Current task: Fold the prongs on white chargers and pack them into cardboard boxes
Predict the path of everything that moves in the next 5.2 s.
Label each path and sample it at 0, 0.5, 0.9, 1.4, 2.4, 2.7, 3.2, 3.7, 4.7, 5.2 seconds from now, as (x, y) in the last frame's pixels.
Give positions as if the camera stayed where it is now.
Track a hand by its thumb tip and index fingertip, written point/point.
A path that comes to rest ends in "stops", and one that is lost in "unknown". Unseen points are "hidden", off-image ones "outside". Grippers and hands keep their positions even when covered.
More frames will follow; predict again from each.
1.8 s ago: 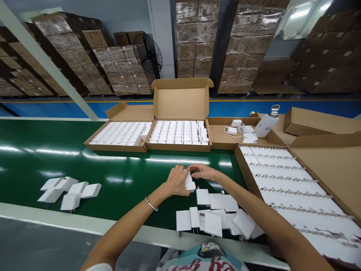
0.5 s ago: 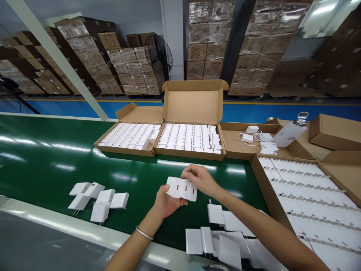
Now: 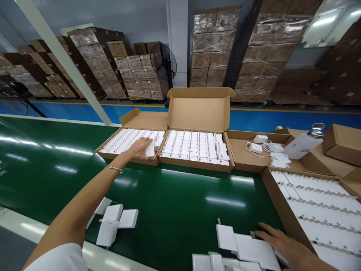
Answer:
white charger: (226, 237) (226, 237) (226, 237) (213, 239) (213, 210) (227, 216) (203, 201) (214, 202) (212, 220) (223, 210)
white charger: (267, 254) (230, 221) (209, 202) (220, 206) (221, 211) (226, 205) (208, 191) (214, 193) (221, 211) (233, 212)
white charger: hidden hidden (218, 191) (240, 193) (240, 193) (259, 199) (217, 184) (219, 187) (237, 209) (254, 219)
left hand: (147, 156)/(153, 141) (147, 156)/(150, 147) (177, 191)/(179, 179) (209, 251)/(222, 233) (215, 203)/(210, 206) (213, 217)/(229, 208) (203, 208)/(204, 183) (201, 205)/(201, 188) (193, 178)/(194, 176) (205, 190)/(204, 195)

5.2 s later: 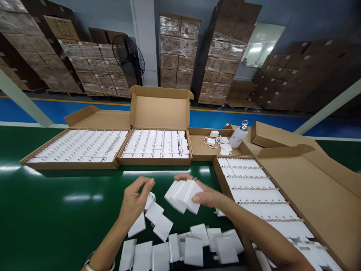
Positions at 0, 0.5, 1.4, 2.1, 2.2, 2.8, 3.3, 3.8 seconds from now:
white charger: (174, 195) (196, 145) stops
white charger: (183, 196) (197, 143) hidden hidden hidden hidden hidden hidden
white charger: (193, 196) (198, 142) hidden hidden hidden hidden hidden hidden
white charger: hidden (160, 196) (150, 188) (166, 190) (169, 190) (164, 197) (170, 197) (175, 190)
white charger: hidden (165, 208) (181, 208) (162, 201) (165, 201) (160, 205) (170, 204) (167, 195)
white charger: hidden (149, 220) (149, 220) (183, 225) (185, 224) (172, 188) (170, 188) (184, 185)
left hand: (159, 182)/(160, 187) (124, 208)/(120, 209) (154, 187)/(145, 189) (160, 212)/(162, 181) (166, 208)/(169, 182) (161, 212)/(163, 190) (167, 216)/(166, 191) (176, 201)/(169, 181)
right hand: (193, 200)/(176, 183) (197, 149)/(197, 138) (183, 222)/(180, 208) (188, 235)/(178, 219) (190, 235)/(179, 219) (180, 192)/(168, 188) (168, 212)/(165, 185) (186, 176)/(169, 185)

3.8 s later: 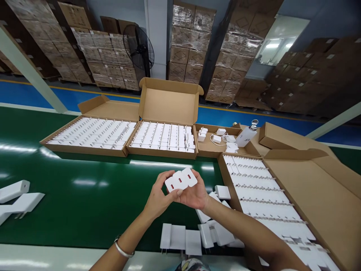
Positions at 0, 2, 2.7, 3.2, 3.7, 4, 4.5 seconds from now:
white charger: (180, 181) (206, 139) hidden hidden hidden hidden hidden
white charger: (172, 185) (207, 143) hidden hidden hidden hidden hidden
white charger: (189, 177) (206, 135) hidden hidden hidden hidden hidden
white charger: hidden hidden (150, 202) (151, 196) (165, 199) (169, 199) (163, 210)
white charger: hidden hidden (178, 173) (169, 188) (171, 192) (173, 191) (170, 196)
right hand: (190, 169)/(174, 176) (219, 171)/(208, 161) (175, 182)/(177, 169) (173, 195)/(169, 187) (163, 217)/(171, 178) (169, 198)/(169, 179) (172, 189)/(165, 188)

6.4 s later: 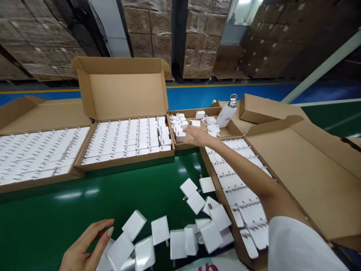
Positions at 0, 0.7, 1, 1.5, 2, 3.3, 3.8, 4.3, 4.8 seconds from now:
white charger: (134, 225) (124, 204) (109, 210) (123, 205) (147, 193) hidden hidden hidden hidden
white charger: (189, 188) (171, 179) (158, 186) (146, 178) (151, 178) hidden hidden hidden hidden
white charger: hidden outside outside outside outside (138, 241) (148, 259) (148, 251) (137, 256)
white charger: hidden hidden hidden hidden hidden (175, 174) (157, 201) stops
white charger: hidden (132, 266) (132, 266) (132, 266) (132, 266) (132, 266) (157, 227) (176, 199) (134, 239)
left hand: (110, 234)/(111, 222) (128, 200)/(128, 188) (114, 196)/(119, 195) (132, 201)/(131, 193) (136, 206)/(134, 195) (146, 220)/(142, 205) (151, 220)/(156, 209) (159, 218)/(162, 197) (153, 219)/(156, 201)
right hand: (188, 143)/(183, 133) (167, 176)/(164, 168) (156, 187)/(154, 179) (148, 181)/(145, 170) (154, 191)/(145, 169) (173, 182)/(173, 166) (173, 195)/(163, 190) (181, 181)/(179, 170) (155, 223)/(154, 182)

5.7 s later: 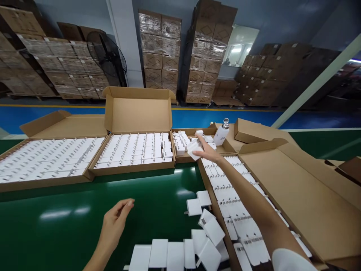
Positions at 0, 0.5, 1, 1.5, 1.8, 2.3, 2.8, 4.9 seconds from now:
white charger: (140, 257) (140, 257) (148, 247) (125, 225) (131, 218) (149, 214) (158, 202) hidden
white charger: (194, 207) (194, 207) (179, 198) (165, 190) (160, 192) (157, 204) (164, 192) hidden
white charger: hidden hidden outside outside outside (25, 263) (76, 232) hidden
left hand: (131, 202)/(132, 201) (125, 231)/(126, 227) (150, 254)/(159, 237) (121, 223)/(125, 220) (130, 221)/(128, 213) (61, 244)/(36, 242) (76, 231)/(78, 225) (132, 243)/(134, 228)

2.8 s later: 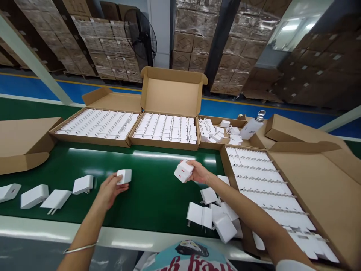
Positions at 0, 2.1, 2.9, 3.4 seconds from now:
white charger: hidden (196, 205) (177, 182) (186, 179)
white charger: (209, 196) (209, 196) (184, 166) (189, 173)
white charger: hidden (225, 179) (219, 182) (216, 184)
left hand: (123, 176)/(122, 173) (161, 195)/(162, 187) (171, 179)/(174, 178) (183, 185)/(192, 171)
right hand: (187, 163)/(180, 166) (224, 146)/(222, 133) (185, 167)/(186, 164) (219, 194)/(209, 180)

